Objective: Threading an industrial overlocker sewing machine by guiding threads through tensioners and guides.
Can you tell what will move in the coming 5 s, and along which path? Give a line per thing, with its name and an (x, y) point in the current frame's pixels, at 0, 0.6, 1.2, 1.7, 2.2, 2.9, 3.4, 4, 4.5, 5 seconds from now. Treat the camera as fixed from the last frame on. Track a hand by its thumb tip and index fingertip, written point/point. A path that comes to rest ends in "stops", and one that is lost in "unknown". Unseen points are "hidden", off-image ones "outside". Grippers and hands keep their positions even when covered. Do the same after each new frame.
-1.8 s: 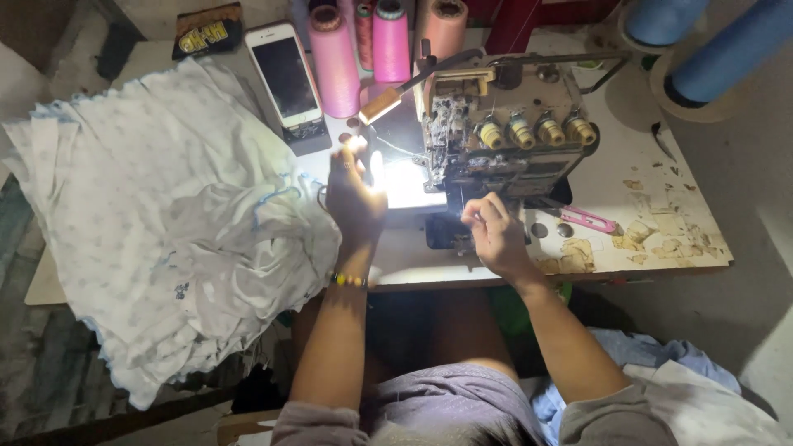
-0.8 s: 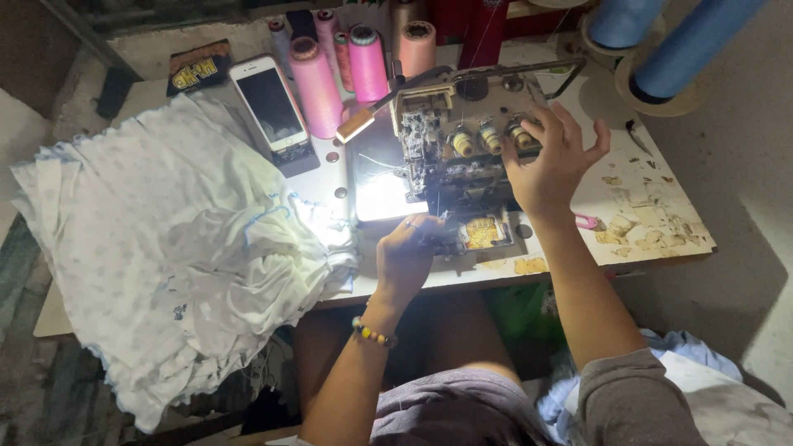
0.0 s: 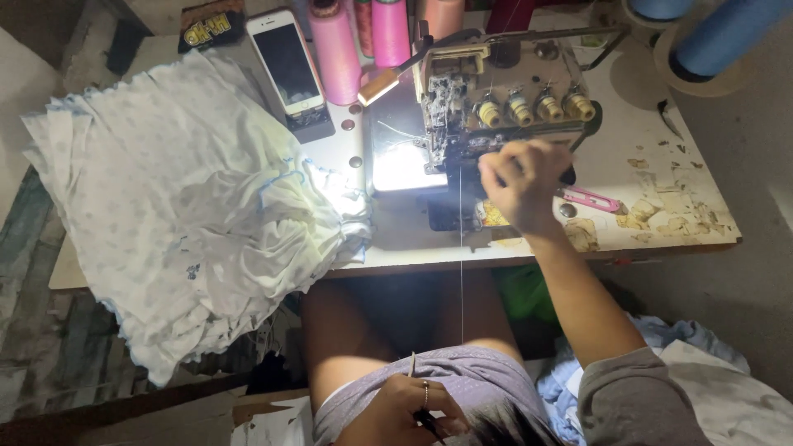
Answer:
metal tweezers with string: (420, 399) (352, 299) (413, 280) (422, 315) (387, 332) (416, 272) (442, 309) (444, 268) (434, 262) (400, 248)
light blue thread strand: (461, 266) (448, 256) (437, 236) (440, 243) (468, 239) (448, 231) (460, 214) (455, 212) (449, 212) (447, 209)
left hand: (463, 424)/(457, 426) (362, 300)/(357, 316) (428, 273)/(435, 282) (422, 303)/(426, 314) (399, 324)/(405, 340) (441, 274)/(452, 283) (442, 293)/(436, 296) (470, 261)/(470, 247) (462, 250)/(462, 251) (435, 242)/(432, 241)
right hand: (498, 157)/(495, 169) (451, 297)/(437, 305) (454, 303)/(451, 303) (534, 238)/(509, 222) (466, 267)/(465, 266) (446, 333)/(450, 338) (446, 289)/(444, 281) (469, 246)/(476, 252) (484, 234)/(485, 244) (595, 202)/(594, 204)

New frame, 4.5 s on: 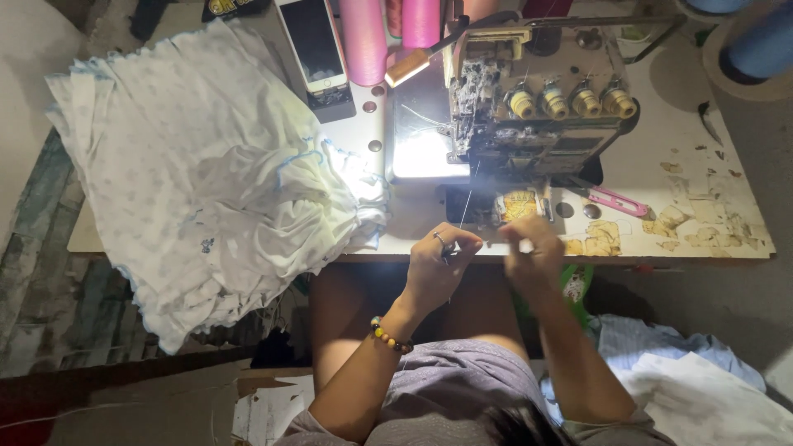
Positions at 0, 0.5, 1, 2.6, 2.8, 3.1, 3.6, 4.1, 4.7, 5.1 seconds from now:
pink thread snips: (613, 201) (607, 209) (475, 260) (624, 190) stops
metal tweezers with string: (449, 253) (414, 235) (418, 238) (775, 305) (716, 272) (635, 227) (522, 164) (510, 172) stops
left hand: (479, 242)/(479, 243) (452, 232)/(448, 231) (452, 230)/(447, 236) (476, 242)/(475, 243) (470, 241)/(472, 242) (472, 243)/(472, 244) (467, 240)/(467, 242) stops
right hand: (503, 228)/(502, 238) (621, 203)/(620, 205) (457, 259)/(474, 264) outside unknown

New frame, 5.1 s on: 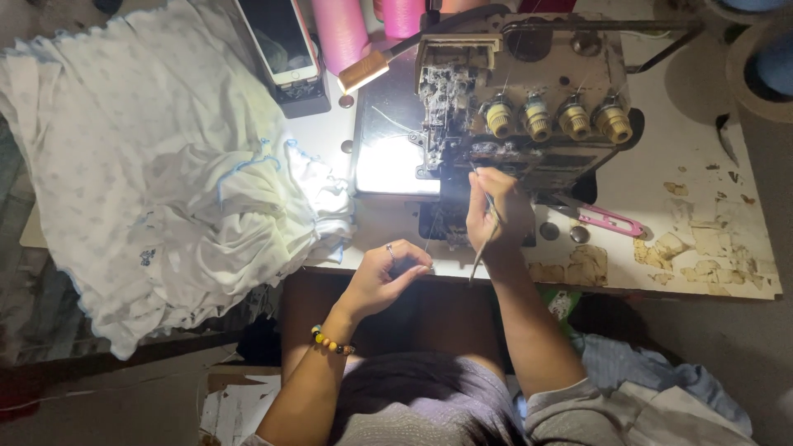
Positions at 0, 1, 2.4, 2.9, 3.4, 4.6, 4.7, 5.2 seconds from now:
metal tweezers with string: (487, 196) (502, 191) (488, 215) (502, 232) (512, 195) (475, 200) (477, 203) (496, 237)
light blue thread strand: (430, 232) (454, 208) (455, 232) (462, 213) (472, 220) (470, 237) (469, 237) (461, 207)
left hand: (428, 268)/(429, 267) (464, 281)/(463, 282) (469, 289)/(472, 289) (474, 292)/(472, 294) (487, 293)/(485, 293) (490, 283)/(489, 281) (490, 284)/(490, 283) (475, 283)/(470, 280)
right hand: (471, 176)/(477, 184) (490, 191)/(501, 188) (462, 201)/(465, 203) (487, 236)/(489, 230) (499, 202)/(510, 194) (457, 185)/(461, 191) (457, 189)/(462, 194) (477, 241)/(483, 230)

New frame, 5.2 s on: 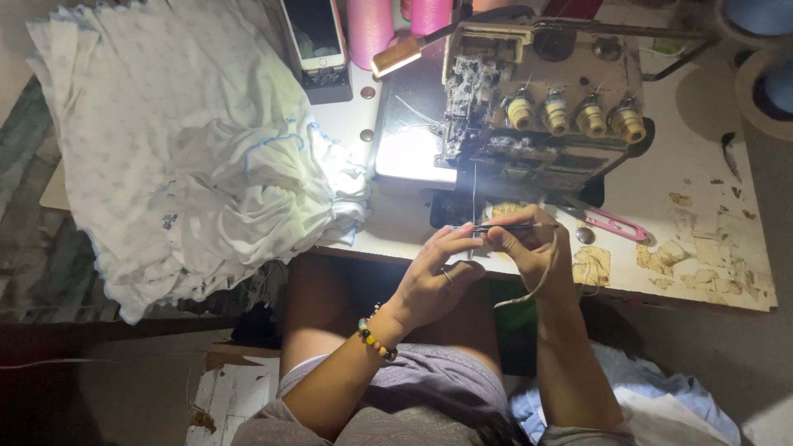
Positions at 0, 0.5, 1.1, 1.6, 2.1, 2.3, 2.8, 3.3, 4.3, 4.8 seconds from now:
metal tweezers with string: (507, 228) (491, 240) (509, 255) (510, 256) (507, 275) (511, 259) (527, 177) (523, 182) stops
gooseneck work lamp: (396, 56) (396, 56) (396, 56) (396, 56) (396, 56) (396, 56) (396, 56) (420, 71) (416, 86) (415, 85)
light blue thread strand: (475, 198) (466, 202) (479, 199) (483, 199) (498, 196) (500, 196) (495, 159) (492, 160) (490, 158) (487, 155)
left hand: (482, 272)/(478, 270) (459, 259)/(455, 259) (462, 225)/(464, 221) (467, 226)/(469, 220) (464, 220)/(468, 215) (467, 216)/(469, 207) (400, 168)/(388, 159) (408, 84)/(402, 71) (397, 111)/(398, 79) (393, 114)/(397, 79)
right hand: (488, 230)/(494, 221) (489, 240)/(498, 231) (498, 253)/(522, 255) (495, 248)/(517, 253) (482, 255)/(495, 262) (490, 243)/(502, 250) (508, 165)/(518, 169) (512, 175)/(524, 178) (504, 171)/(515, 177) (504, 171)/(515, 176)

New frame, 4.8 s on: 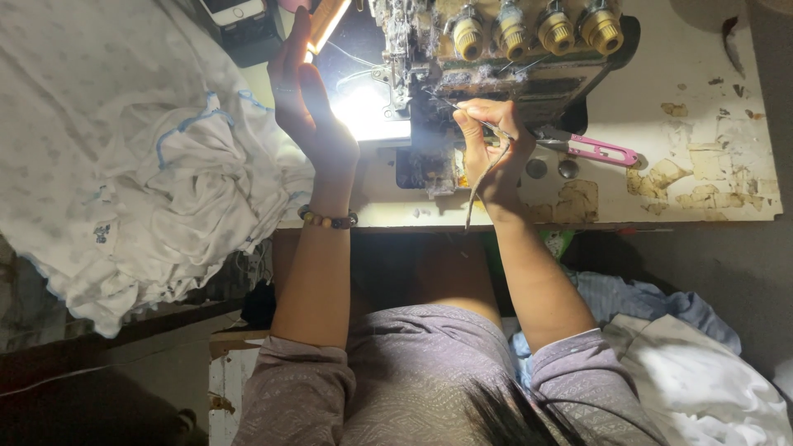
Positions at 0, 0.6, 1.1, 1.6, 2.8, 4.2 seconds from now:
metal tweezers with string: (484, 123) (482, 119) (479, 123) (464, 133) (485, 191) (498, 172)
gooseneck work lamp: (326, 22) (325, 24) (324, 24) (324, 22) (302, 4) (302, 4)
light blue thread strand: (436, 95) (438, 97) (438, 102) (434, 104) (431, 135) (443, 160)
left hand: (302, 65)/(302, 18) (297, 68)/(298, 24) (298, 67)/(297, 23) (302, 68)/(299, 23) (446, 174)/(449, 166) (455, 192)/(440, 162)
right hand: (460, 112)/(472, 117) (457, 110)/(468, 112) (452, 111)/(465, 113) (435, 122)/(448, 122) (487, 189)/(503, 191) (487, 164)/(499, 165)

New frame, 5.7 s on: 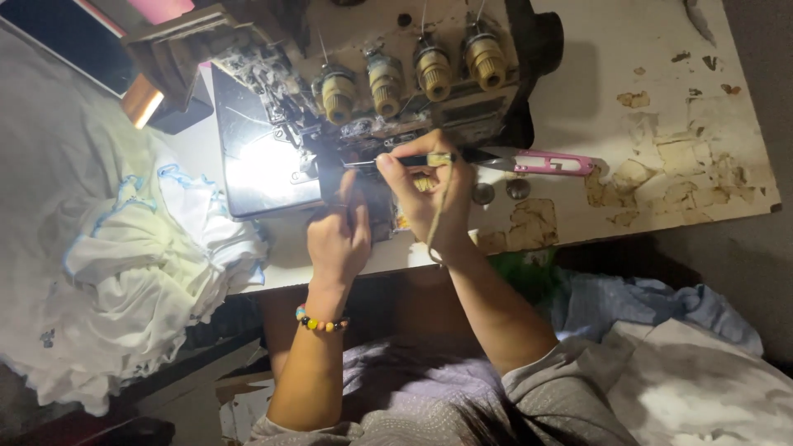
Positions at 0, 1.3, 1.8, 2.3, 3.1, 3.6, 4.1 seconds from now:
metal tweezers with string: (401, 161) (396, 158) (420, 162) (416, 159) (386, 150) (385, 148) (382, 161)
light blue thread strand: (343, 165) (346, 156) (365, 155) (362, 154) hidden hidden hidden
left hand: (363, 203)/(355, 197) (360, 194)/(365, 174) (363, 173)/(334, 154) (392, 203)/(352, 189) (382, 226)/(369, 198) (381, 226)/(369, 199) (379, 227)/(368, 206)
right hand: (382, 158)/(396, 155) (374, 150)/(388, 152) (401, 157)/(413, 159) (394, 152)/(405, 153) (360, 145)/(373, 144) (357, 144)/(372, 142) (351, 152)/(365, 153)

